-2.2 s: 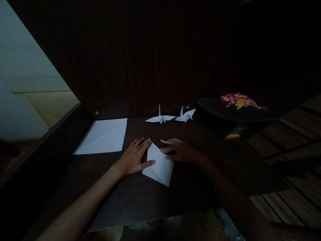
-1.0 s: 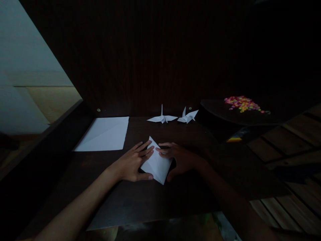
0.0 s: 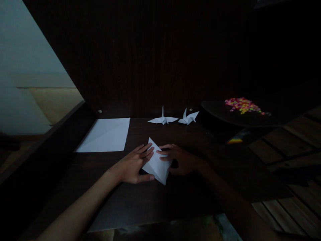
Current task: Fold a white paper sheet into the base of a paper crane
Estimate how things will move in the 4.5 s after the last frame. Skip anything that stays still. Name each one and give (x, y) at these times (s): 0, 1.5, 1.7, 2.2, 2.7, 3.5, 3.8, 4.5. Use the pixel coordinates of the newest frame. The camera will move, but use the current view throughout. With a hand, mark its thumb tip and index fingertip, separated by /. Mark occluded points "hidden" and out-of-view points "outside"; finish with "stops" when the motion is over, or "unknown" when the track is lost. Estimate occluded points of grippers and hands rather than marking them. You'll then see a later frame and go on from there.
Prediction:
folded white origami paper: (157, 162) (154, 159) (153, 159) (154, 159) (154, 158) (153, 155) (153, 153) (150, 149)
right hand: (170, 170)/(158, 161) (164, 163)/(160, 162) (162, 160)/(160, 159) (164, 159)/(159, 156) (159, 156)/(155, 154) (155, 151)/(158, 151) (155, 150)/(159, 151) (155, 149)/(154, 142)

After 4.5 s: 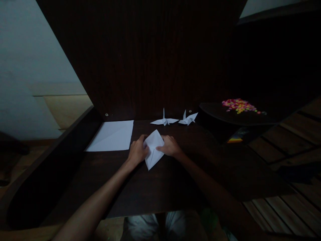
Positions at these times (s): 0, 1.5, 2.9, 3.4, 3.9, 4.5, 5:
left hand: (146, 147)/(148, 137) (159, 156)/(162, 152) (161, 157)/(160, 157) (160, 157)/(161, 158) (161, 154)/(161, 155) (158, 150)/(159, 148) (155, 151)/(159, 150)
right hand: (158, 148)/(156, 142) (163, 138)/(161, 126) (168, 140)/(167, 142) (162, 142)/(153, 126) (166, 145)/(164, 141) (168, 145)/(170, 145) (168, 145)/(167, 143)

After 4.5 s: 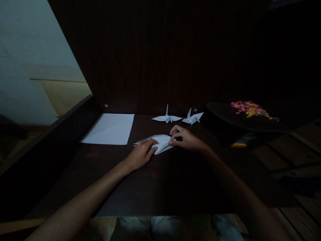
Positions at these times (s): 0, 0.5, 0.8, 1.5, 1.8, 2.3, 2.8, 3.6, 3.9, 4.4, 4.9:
folded white origami paper: (159, 143) (158, 143) (157, 142) (152, 145) (152, 144) (151, 145) (154, 146) stops
left hand: (157, 148)/(159, 146) (154, 149)/(158, 148) (153, 150)/(157, 149) (153, 150)/(159, 145) (153, 150)/(158, 146) (153, 151)/(156, 149) (153, 149)/(156, 145) (153, 150)/(157, 138) stops
right hand: (169, 144)/(170, 144) (168, 144)/(168, 142) (165, 139)/(164, 134) (157, 138)/(156, 138) (155, 138)/(155, 138) (153, 138)/(153, 139) (156, 143)/(152, 138) (157, 149)/(153, 139) (165, 146)/(157, 141) (174, 150)/(163, 145) (176, 147)/(167, 144)

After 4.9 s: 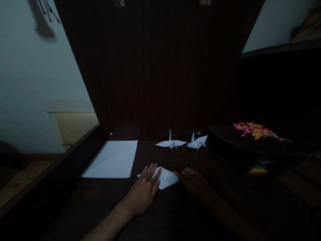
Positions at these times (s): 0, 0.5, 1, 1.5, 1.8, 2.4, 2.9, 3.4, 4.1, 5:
left hand: (159, 183)/(164, 170) (159, 183)/(163, 170) (156, 183)/(163, 169) (164, 186)/(167, 172) (164, 185)/(168, 173) (164, 187)/(166, 171) (164, 186)/(166, 171) (164, 186)/(166, 172) (162, 177)/(163, 179) (168, 184)/(170, 172)
right hand: (185, 177)/(175, 174) (186, 177)/(177, 173) (182, 174)/(177, 174) (180, 180)/(174, 177) (184, 181)/(175, 173) (181, 182)/(176, 179) (180, 181)/(176, 179) (179, 179)/(176, 178) (177, 179)/(177, 180) (177, 180)/(178, 180)

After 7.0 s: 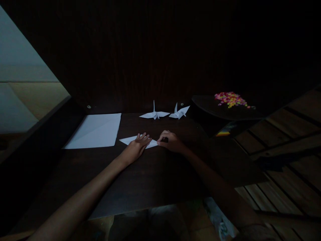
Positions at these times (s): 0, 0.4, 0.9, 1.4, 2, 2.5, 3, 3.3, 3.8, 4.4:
left hand: (147, 145)/(153, 140) (151, 146)/(153, 140) (150, 147)/(152, 141) (150, 146)/(153, 139) (149, 144)/(152, 138) (151, 144)/(152, 138) (150, 143)/(152, 138) (151, 144)/(152, 138) (152, 143)/(152, 138) (157, 142)/(153, 131)
right hand: (158, 143)/(158, 143) (161, 142)/(158, 142) (154, 151)/(148, 143) (158, 151)/(152, 147) (158, 144)/(154, 141) (153, 143)/(155, 143) (155, 143)/(154, 143) (155, 144)/(155, 143) (156, 142)/(155, 142) (160, 145)/(154, 142)

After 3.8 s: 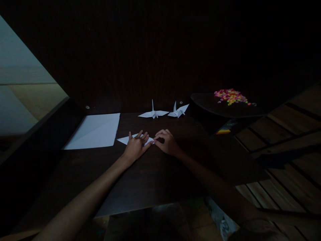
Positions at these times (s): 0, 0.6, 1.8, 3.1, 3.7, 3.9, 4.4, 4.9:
left hand: (152, 142)/(151, 137) (156, 141)/(153, 130) (156, 144)/(152, 130) (145, 141)/(149, 134) (139, 142)/(140, 132) (143, 143)/(143, 133) (141, 143)/(143, 134) (142, 149)/(144, 148)
right hand: (155, 141)/(154, 141) (160, 144)/(153, 141) (156, 141)/(155, 141) (154, 145)/(154, 145) (156, 143)/(155, 142) (151, 141)/(147, 135) (143, 144)/(139, 134) (152, 140)/(150, 138)

